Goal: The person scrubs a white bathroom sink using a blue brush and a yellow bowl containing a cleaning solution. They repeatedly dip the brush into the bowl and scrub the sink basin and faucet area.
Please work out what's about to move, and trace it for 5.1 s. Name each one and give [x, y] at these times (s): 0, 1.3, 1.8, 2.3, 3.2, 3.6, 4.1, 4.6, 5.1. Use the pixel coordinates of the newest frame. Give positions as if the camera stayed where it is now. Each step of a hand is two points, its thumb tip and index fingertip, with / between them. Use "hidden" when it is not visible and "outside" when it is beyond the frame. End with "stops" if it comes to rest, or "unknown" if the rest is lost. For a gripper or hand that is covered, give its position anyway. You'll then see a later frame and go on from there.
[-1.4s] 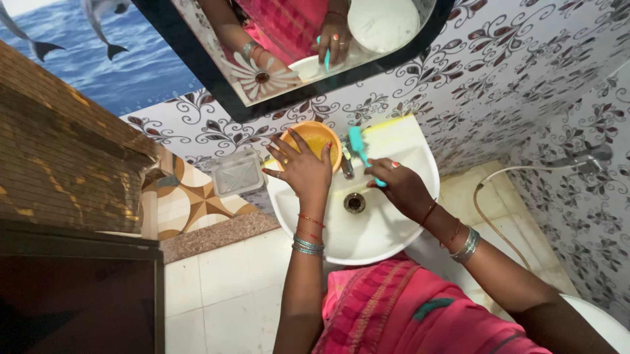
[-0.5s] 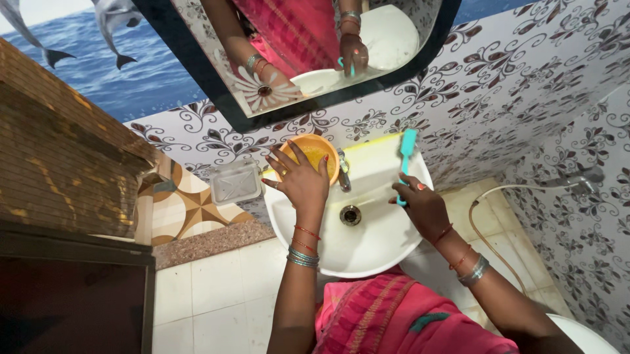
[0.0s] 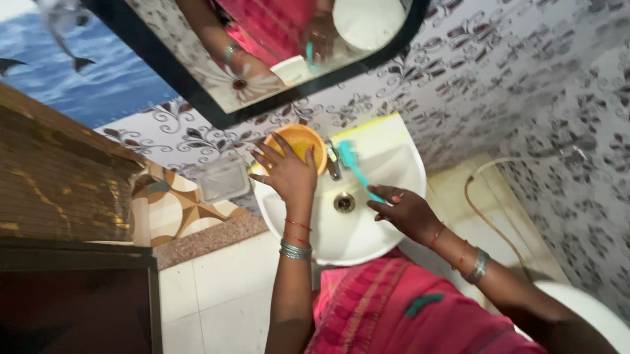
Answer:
turquoise scrub brush: [358, 174] [410, 156] [398, 156] [377, 157] [391, 151] [378, 169] [379, 177] [385, 198] [363, 212]
right hand: [382, 214]/[370, 204] [406, 192]/[407, 182] [398, 184]/[401, 176] [383, 187]/[378, 177] [384, 179]/[385, 171] [390, 197]/[386, 188] [397, 203]/[393, 195] [395, 214]/[392, 208] [378, 234]/[372, 229]

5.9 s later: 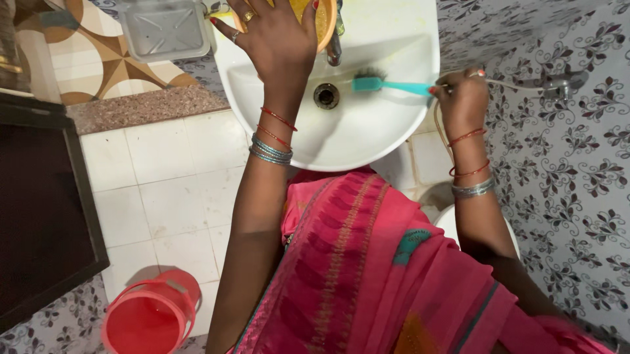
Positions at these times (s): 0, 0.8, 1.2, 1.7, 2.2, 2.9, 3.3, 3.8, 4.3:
turquoise scrub brush: [397, 86] [386, 82] [331, 117] [337, 134] [321, 94] [345, 124] [350, 115] [307, 127] [346, 141]
right hand: [433, 90]/[442, 80] [419, 83]/[425, 81] [345, 134]/[347, 111] [353, 142]/[356, 143] [335, 108]/[341, 116] [358, 118]/[366, 123] [362, 126]/[368, 129] [327, 128]/[326, 127] [381, 128]/[386, 126]

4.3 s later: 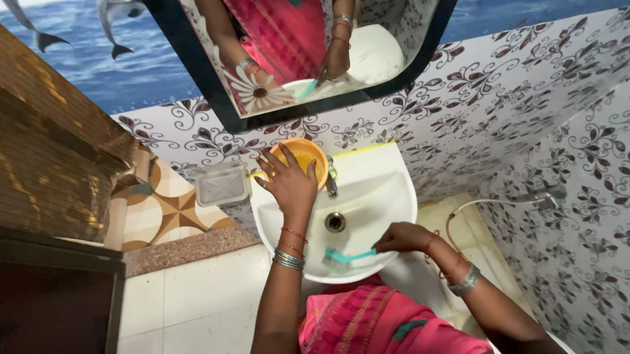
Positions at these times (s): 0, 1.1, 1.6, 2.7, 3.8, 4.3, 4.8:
turquoise scrub brush: [354, 257] [381, 197] [360, 214] [343, 259] [347, 249] [354, 238] [350, 252]
right hand: [382, 242]/[387, 240] [404, 198]/[398, 193] [371, 217]/[373, 213] [340, 269]/[342, 256] [359, 236]/[360, 228] [359, 235]/[358, 229] [360, 261]/[357, 254]

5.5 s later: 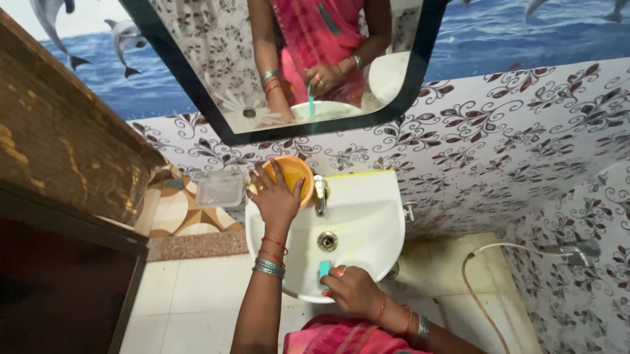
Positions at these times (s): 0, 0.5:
right hand: [326, 294]/[326, 285] [326, 275]/[326, 269]

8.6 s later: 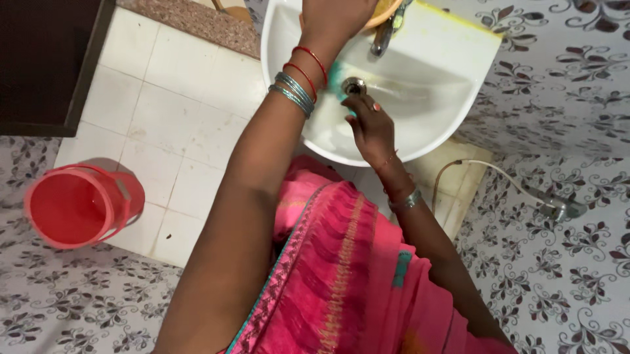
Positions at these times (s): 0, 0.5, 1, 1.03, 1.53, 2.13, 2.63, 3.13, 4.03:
turquoise scrub brush: [341, 93] [340, 116] [357, 118] [382, 119] [331, 132] [374, 111] [372, 113] [366, 115] [433, 110]
right hand: [354, 120]/[347, 108] [334, 136]/[339, 126] [335, 149]/[341, 140] [338, 145]/[346, 139] [342, 150]/[339, 142] [355, 146]/[341, 129] [346, 148]/[339, 131] [329, 132]/[329, 125] [434, 130]/[430, 119]

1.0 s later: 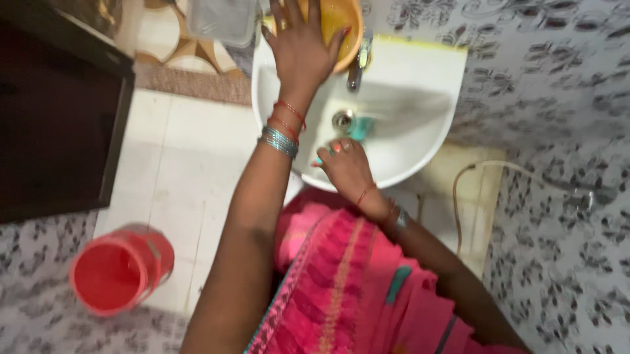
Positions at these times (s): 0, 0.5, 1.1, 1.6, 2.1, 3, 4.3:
turquoise scrub brush: [350, 137] [306, 157] [342, 131] [344, 133] [343, 135] [401, 119] [339, 164]
left hand: [343, 28]/[312, 0] [347, 30]/outside [348, 23]/[321, 22] [346, 23]/[313, 4] [345, 20]/outside [348, 12]/outside [344, 23]/outside
right hand: [316, 168]/[323, 161] [321, 172]/[317, 165] [332, 166]/[315, 153] [328, 169]/[317, 155] [312, 157]/[312, 150] [406, 137]/[401, 127] [331, 172]/[340, 162]

